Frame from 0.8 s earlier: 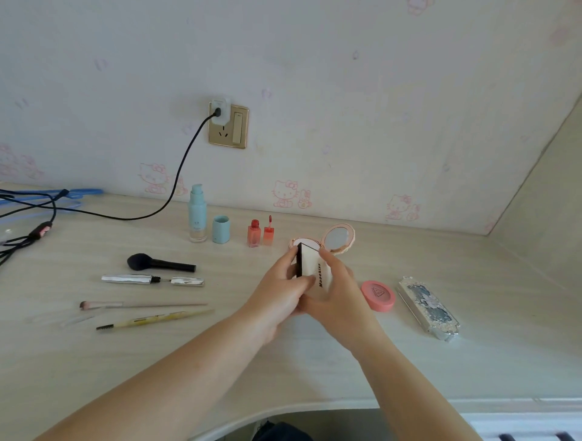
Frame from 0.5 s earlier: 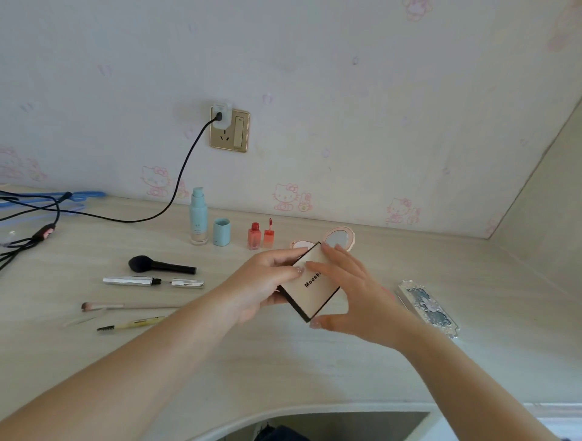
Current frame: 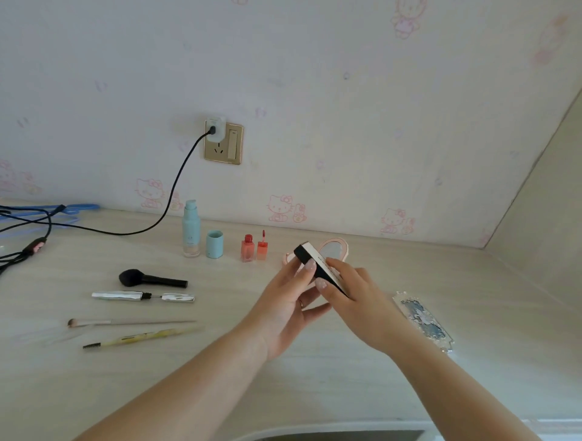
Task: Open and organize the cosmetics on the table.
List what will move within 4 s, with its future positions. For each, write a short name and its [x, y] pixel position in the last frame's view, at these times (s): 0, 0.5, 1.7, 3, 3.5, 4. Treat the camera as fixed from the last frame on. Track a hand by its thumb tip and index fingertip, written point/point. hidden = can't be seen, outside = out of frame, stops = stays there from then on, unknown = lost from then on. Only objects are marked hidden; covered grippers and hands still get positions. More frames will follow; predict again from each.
black and cream contour compact: [321, 269] [378, 251] [401, 253] [385, 269] stops
round pink blush compact: [371, 312] [371, 312] [371, 312] [371, 312] [365, 303] [328, 265]
left hand: [316, 260]/[328, 258] [374, 242]/[396, 250] [376, 244]/[391, 245] [362, 295]/[367, 277] [374, 319]/[357, 276] [326, 249]/[341, 247]
right hand: [317, 280]/[318, 255] [400, 260]/[382, 271] [429, 246]/[419, 251] [400, 270]/[394, 262] [362, 306]/[357, 299] [327, 265]/[315, 247]

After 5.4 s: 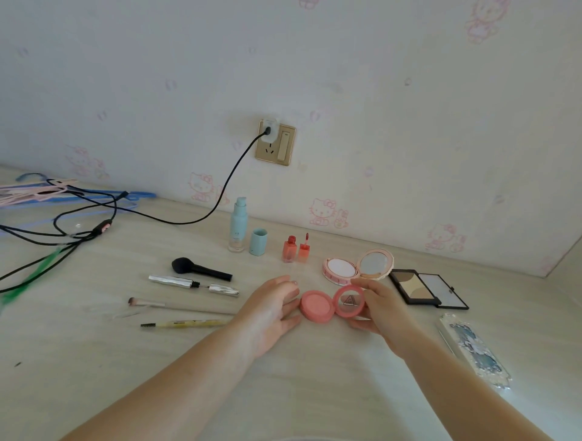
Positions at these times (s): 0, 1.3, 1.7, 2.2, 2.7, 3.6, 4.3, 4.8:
ornate silver eyeshadow palette: [474, 350] [471, 345] [485, 335] [444, 330] [444, 323] [442, 349] [439, 339] [433, 338]
left hand: [297, 284]/[297, 276] [493, 344]/[465, 325] [485, 333]/[455, 307] [442, 323]/[442, 307] [437, 305]/[447, 313] [408, 318]/[430, 331] [400, 324]/[404, 313] [409, 325]/[419, 320]
right hand: [365, 295]/[348, 284] [456, 360]/[469, 333] [478, 351]/[496, 336] [457, 367]/[465, 300] [439, 341]/[444, 304] [468, 326]/[449, 343] [464, 314]/[458, 339] [465, 308]/[458, 328]

